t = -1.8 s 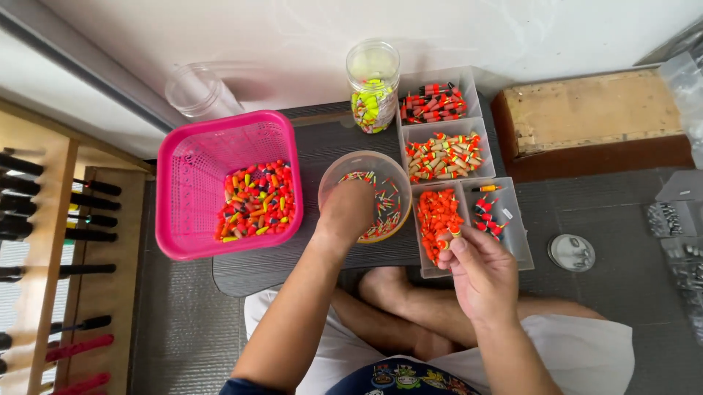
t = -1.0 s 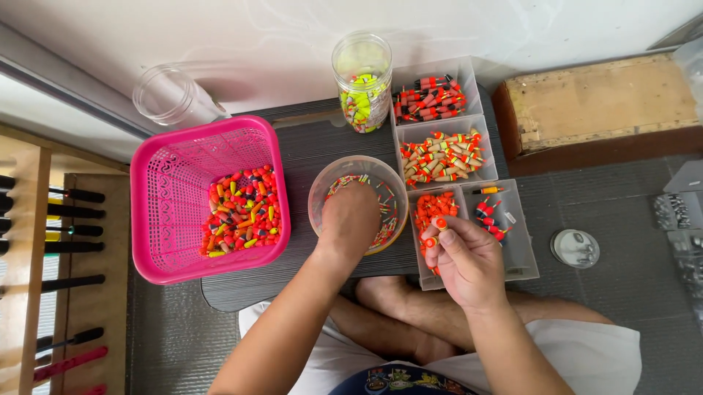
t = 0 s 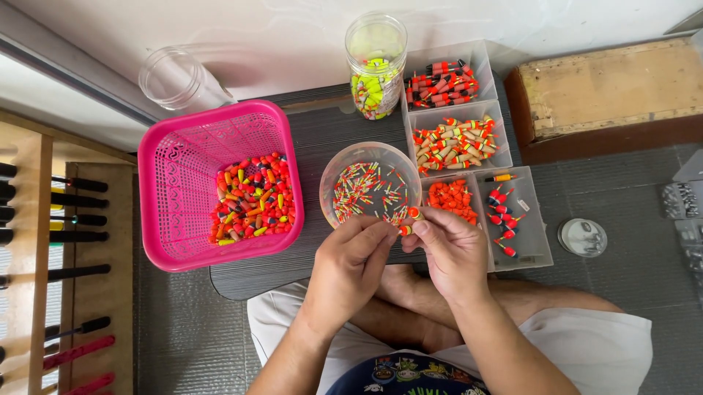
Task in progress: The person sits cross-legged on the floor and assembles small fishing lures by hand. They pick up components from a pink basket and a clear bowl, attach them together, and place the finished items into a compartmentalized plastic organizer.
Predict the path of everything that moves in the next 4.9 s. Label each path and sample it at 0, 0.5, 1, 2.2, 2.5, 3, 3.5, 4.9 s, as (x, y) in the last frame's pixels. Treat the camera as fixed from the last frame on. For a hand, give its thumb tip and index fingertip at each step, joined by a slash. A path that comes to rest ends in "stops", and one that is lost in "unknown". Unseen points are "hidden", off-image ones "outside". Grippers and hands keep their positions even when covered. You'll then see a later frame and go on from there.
tan float with orange cap: (405, 230) (403, 240) (402, 236) (402, 238) (419, 240) (409, 246) (449, 234) (409, 248)
tan float with orange cap: (415, 214) (407, 228) (408, 224) (411, 223) (425, 222) (408, 232) (456, 219) (411, 225)
left hand: (390, 234)/(396, 228) (379, 254)/(396, 237) (388, 237)/(395, 230) (389, 230)/(393, 226) (392, 218)/(400, 211) (392, 227)/(401, 216) (370, 196)/(371, 204) (388, 214)/(390, 209)
right hand: (419, 224)/(416, 208) (413, 235)/(413, 222) (418, 232)/(412, 219) (419, 235)/(419, 221) (433, 232)/(429, 218) (418, 237)/(414, 226) (461, 229)/(460, 215) (419, 233)/(414, 224)

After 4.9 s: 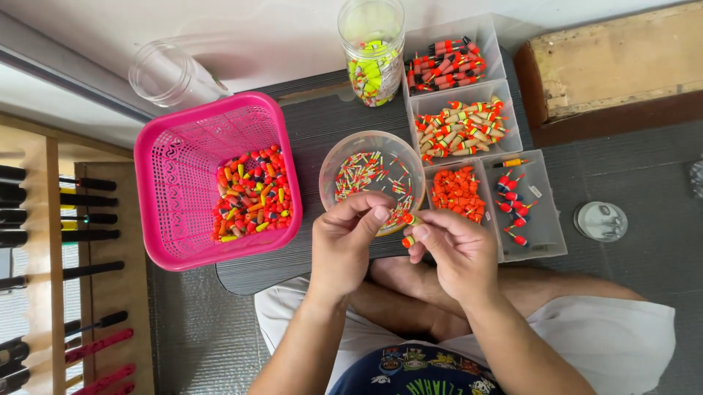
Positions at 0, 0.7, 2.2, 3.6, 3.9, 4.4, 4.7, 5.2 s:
tan float with orange cap: (409, 242) (404, 248) (411, 242) (415, 232) (408, 241) (393, 262) (395, 251) (396, 241)
tan float with orange cap: (411, 218) (404, 226) (408, 218) (423, 208) (426, 212) (443, 281) hidden hidden
left hand: (385, 208)/(387, 203) (389, 234)/(384, 222) (383, 248)/(385, 242) (381, 237)/(394, 233) (384, 237)/(394, 239) (375, 248)/(379, 258) (386, 243)/(394, 241) (393, 227)/(408, 237)
right hand: (419, 227)/(414, 216) (414, 233)/(407, 222) (419, 227)/(413, 213) (430, 219)/(427, 205) (432, 222)/(430, 207) (433, 240)/(424, 269) (399, 259)/(392, 253) (402, 238)/(388, 259)

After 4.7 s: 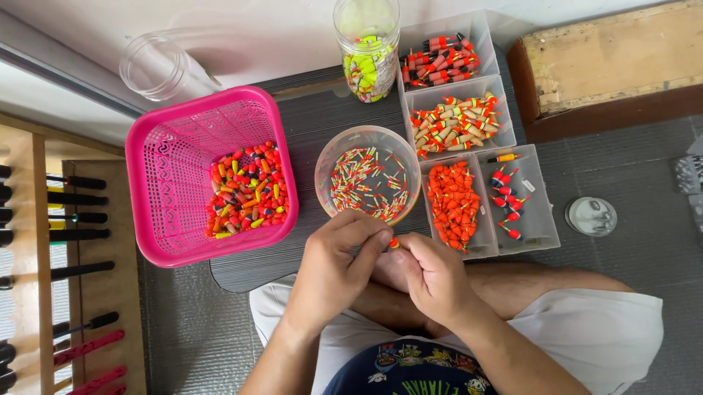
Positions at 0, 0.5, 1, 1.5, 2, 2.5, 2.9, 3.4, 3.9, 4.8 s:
tan float with orange cap: (394, 245) (396, 235) (404, 240) (478, 147) hidden hidden hidden hidden hidden hidden
tan float with orange cap: hidden hidden hidden hidden hidden hidden (476, 319) (473, 312) (484, 312) (444, 278)
pink plastic basket: (211, 176) (211, 176) (211, 176) (211, 176) (211, 176) (223, 177) (212, 165) (229, 170) (233, 166) (231, 172)
left hand: (386, 236)/(393, 234) (392, 221)/(407, 231) (395, 221)/(415, 222) (346, 302)/(370, 264) (194, 269)/(205, 252) (225, 175)/(232, 180) (339, 184)/(344, 188) (363, 186)/(371, 189) (363, 187)/(362, 195) (396, 209)/(395, 202)
right hand: (398, 253)/(391, 248) (401, 232)/(387, 253) (409, 232)/(404, 254) (485, 135)/(460, 153) (483, 236)/(455, 250) (467, 312)/(460, 322) (469, 324)/(454, 312) (470, 319)/(457, 310) (480, 319)/(471, 311) (455, 281)/(441, 261)

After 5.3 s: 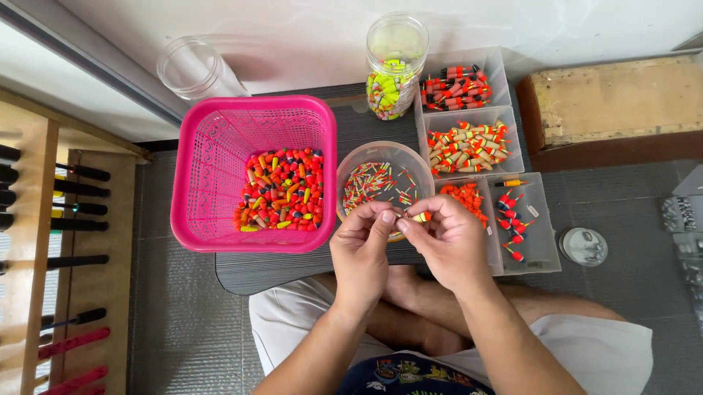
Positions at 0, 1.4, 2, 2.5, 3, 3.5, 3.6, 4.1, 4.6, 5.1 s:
tan float with orange cap: (421, 217) (416, 224) (414, 222) (406, 215) hidden hidden hidden hidden hidden hidden
tan float with orange cap: hidden hidden hidden (379, 237) (406, 209) (408, 228) (409, 231) (411, 235) (418, 237) (422, 241)
left hand: (389, 213)/(389, 206) (407, 219)/(412, 222) (405, 222)/(407, 211) (405, 223)/(405, 211) (400, 214)/(404, 205) (398, 229)/(409, 216) (402, 235)/(412, 218) (401, 238)/(408, 209) (425, 242)/(441, 221) (424, 245)/(442, 227)
right hand: (402, 222)/(409, 207) (416, 227)/(427, 240) (409, 231)/(420, 250) (413, 229)/(409, 238) (438, 210)/(423, 195) (428, 227)/(420, 229) (428, 232)/(421, 236) (427, 232)/(422, 254) (431, 232)/(430, 254) (429, 240)/(427, 261)

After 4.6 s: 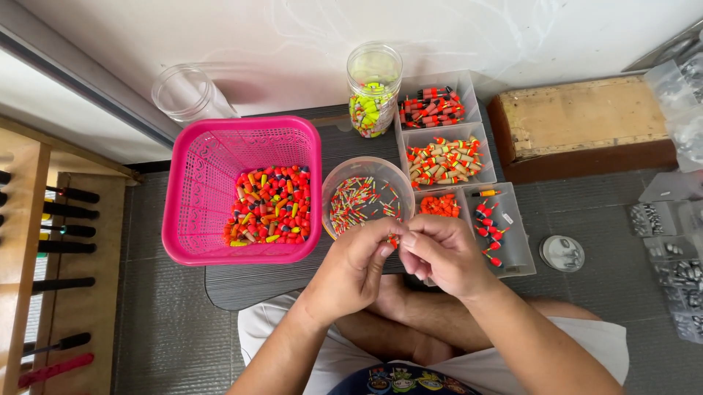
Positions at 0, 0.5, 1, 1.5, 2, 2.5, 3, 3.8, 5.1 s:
left hand: (399, 244)/(412, 224) (398, 247)/(414, 229) (393, 245)/(409, 228) (383, 233)/(379, 187) (372, 240)/(362, 197) (312, 337)/(321, 282) (284, 340)/(290, 321) (317, 381)/(307, 321) (279, 371)/(310, 338)
right hand: (406, 236)/(406, 257) (403, 242)/(403, 263) (398, 238)/(394, 254) (414, 217)/(395, 219) (456, 169)/(449, 181) (569, 202)/(543, 192) (356, 250)/(347, 255) (372, 235)/(358, 225) (260, 198)/(267, 206)

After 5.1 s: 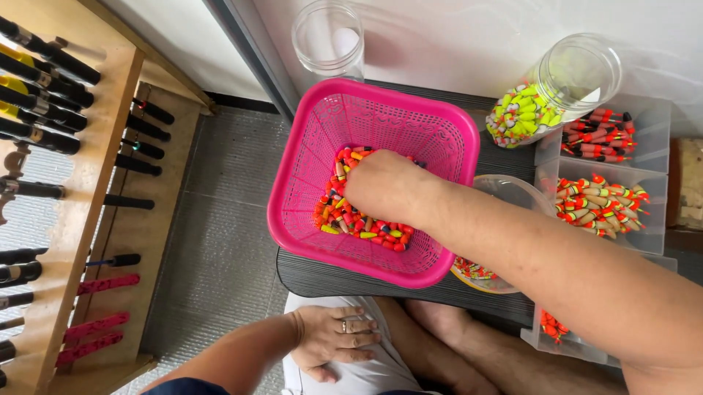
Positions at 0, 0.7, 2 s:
right hand: (368, 191)/(371, 201) (378, 170)/(366, 164) (357, 175)/(364, 170)

